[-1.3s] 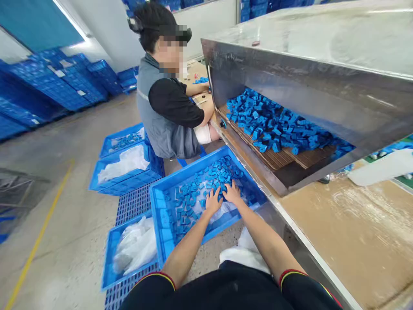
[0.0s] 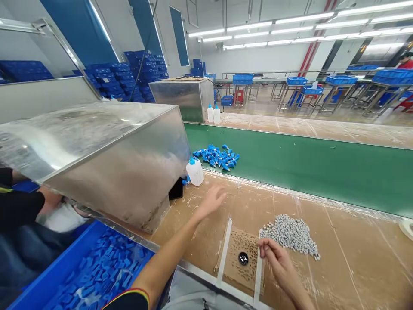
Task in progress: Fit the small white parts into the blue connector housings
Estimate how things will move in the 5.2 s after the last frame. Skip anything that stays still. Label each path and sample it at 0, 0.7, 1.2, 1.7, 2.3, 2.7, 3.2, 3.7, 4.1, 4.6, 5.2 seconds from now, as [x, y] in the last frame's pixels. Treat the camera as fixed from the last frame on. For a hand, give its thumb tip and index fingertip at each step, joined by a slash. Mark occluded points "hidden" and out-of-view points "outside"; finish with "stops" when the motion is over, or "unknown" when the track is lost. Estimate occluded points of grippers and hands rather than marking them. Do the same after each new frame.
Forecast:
pile of blue connector housings: [217, 158] [224, 160] [229, 171] [237, 203] [237, 203] [237, 203] [237, 201] [239, 206] [235, 203] [232, 208] [230, 203]
blue connector housing: hidden hidden hidden hidden hidden hidden hidden hidden hidden [229, 173] [217, 271]
left hand: [224, 194]/[228, 189] [235, 151]/[232, 146] [239, 171]/[237, 168] [240, 182]/[238, 180] [230, 148]/[225, 145] [238, 161]/[237, 162] [240, 188]/[240, 186] [228, 173]/[229, 168] [232, 181]/[231, 185] [216, 191]/[217, 187] [218, 270]/[219, 281]
right hand: [262, 242]/[255, 246] [236, 154]/[235, 154] [236, 165]/[236, 174] [238, 181]/[242, 186] [241, 152]/[241, 150] [240, 159]/[238, 162] [240, 182]/[244, 186] [238, 169]/[235, 169] [232, 179]/[230, 182] [227, 178]/[223, 172] [218, 270]/[215, 263]

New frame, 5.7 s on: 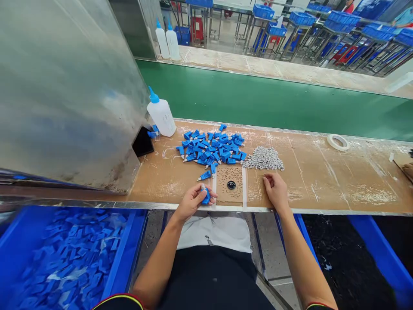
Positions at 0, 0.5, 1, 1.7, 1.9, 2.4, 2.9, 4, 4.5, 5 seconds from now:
blue connector housing: [205, 196] [210, 181] [203, 182] [200, 184] [201, 180] [207, 173] [196, 185] [200, 187] [205, 189] [312, 179]
left hand: [209, 191]/[210, 192] [211, 183]/[213, 185] [209, 184]/[213, 186] [209, 183]/[213, 185] [210, 179]/[214, 180] [221, 165]/[220, 170] [205, 183]/[212, 182] [212, 189]/[211, 188] [216, 194]/[217, 191] [202, 176]/[197, 170]
right hand: [264, 177]/[263, 178] [262, 174]/[264, 176] [247, 183]/[246, 187] [247, 182]/[249, 185] [247, 182]/[250, 185] [247, 182]/[249, 185] [233, 185]/[236, 188] [213, 188]/[214, 191] [216, 195]/[216, 193] [305, 177]/[313, 183]

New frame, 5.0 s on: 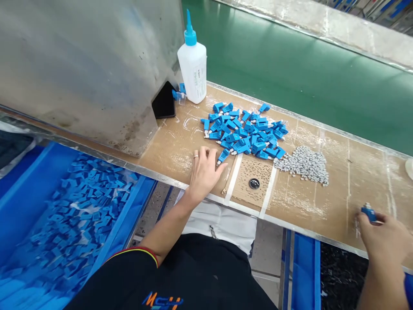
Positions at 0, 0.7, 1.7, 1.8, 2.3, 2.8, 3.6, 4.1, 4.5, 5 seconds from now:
blue connector housing: [368, 213] [390, 213] hidden hidden hidden hidden hidden hidden hidden hidden
blue connector housing: [223, 156] [225, 170] [225, 177] [225, 178] [224, 178] [225, 179] [223, 180] [239, 190] [369, 213] [397, 223]
left hand: [222, 163]/[219, 154] [223, 167]/[224, 163] [224, 174]/[224, 166] [225, 175]/[225, 166] [224, 176]/[226, 167] [226, 180]/[228, 173] [225, 181]/[230, 177] [238, 192]/[246, 188] [240, 152]/[242, 148] [230, 153]/[234, 153]
right hand: [353, 204]/[362, 215] [292, 175]/[293, 179] [272, 185]/[272, 190] [273, 185]/[271, 190] [261, 183]/[261, 188] [254, 181]/[252, 186] [231, 180]/[228, 183] [239, 192]/[238, 187] [354, 202]/[365, 216] [309, 186]/[307, 186]

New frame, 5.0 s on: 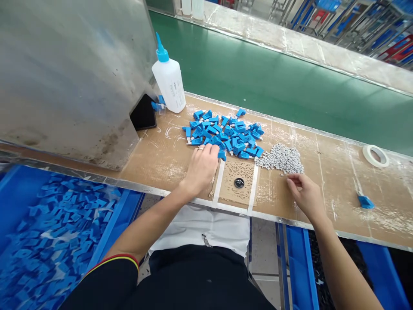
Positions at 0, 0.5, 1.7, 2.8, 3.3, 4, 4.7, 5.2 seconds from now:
blue connector housing: [221, 155] [210, 176] [201, 178] [199, 178] [199, 183] [201, 186] [330, 194] [350, 201]
left hand: [213, 157]/[217, 156] [210, 178]/[210, 176] [206, 179]/[205, 175] [204, 179]/[204, 175] [207, 187]/[209, 182] [208, 186]/[212, 185] [217, 156]/[217, 152] [219, 152]/[216, 152]
right hand: [287, 178]/[286, 179] [282, 181]/[280, 184] [266, 182]/[267, 186] [241, 178]/[240, 184] [210, 183]/[208, 187] [211, 186]/[207, 190] [324, 193]/[332, 202] [341, 198]/[345, 195]

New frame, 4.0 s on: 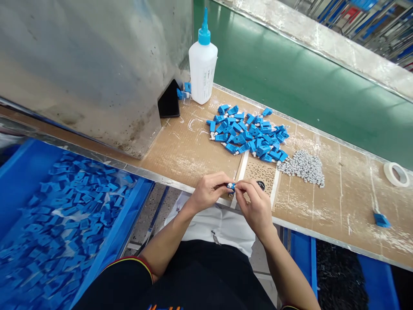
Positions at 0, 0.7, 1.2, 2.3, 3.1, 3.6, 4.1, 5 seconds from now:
blue connector housing: [232, 187] [350, 209] [366, 217] [370, 217] [379, 220] stops
blue connector housing: hidden hidden hidden [249, 149] [233, 168] [227, 176] stops
left hand: [234, 187]/[238, 186] [240, 156]/[241, 152] [243, 152]/[239, 151] [251, 153]/[245, 152] [231, 169]/[224, 162] [228, 169]/[227, 161] [230, 172]/[232, 165] [229, 172]/[232, 166]
right hand: [238, 187]/[234, 191] [344, 206]/[352, 217] [359, 213]/[363, 211] [366, 212]/[371, 212] [291, 175]/[290, 178] [290, 172]/[283, 175] [290, 176]/[289, 179] [284, 184]/[286, 188]

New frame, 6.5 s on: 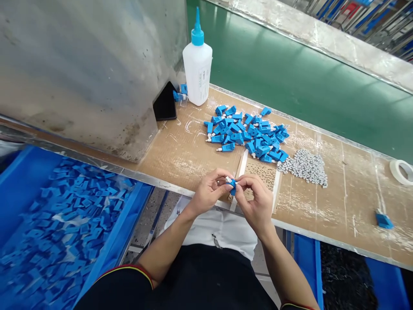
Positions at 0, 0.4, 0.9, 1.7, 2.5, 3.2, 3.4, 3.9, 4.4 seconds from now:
blue connector housing: [232, 186] [233, 187] [238, 192] [341, 202] [401, 228] stops
blue connector housing: hidden hidden hidden hidden [245, 172] [230, 175] [230, 177] [231, 177] [227, 176]
left hand: [235, 186]/[234, 181] [236, 187]/[236, 183] [237, 192]/[237, 188] [260, 169]/[265, 168] [253, 173]/[239, 178] [229, 177]/[223, 180] [229, 178]/[222, 182] [231, 180]/[223, 184] [227, 177]/[219, 175]
right hand: [239, 184]/[237, 189] [238, 185]/[236, 191] [239, 193]/[239, 191] [332, 202]/[333, 203] [289, 176]/[286, 177] [291, 185]/[288, 187] [288, 182]/[286, 185] [283, 187]/[282, 192] [273, 188]/[272, 192]

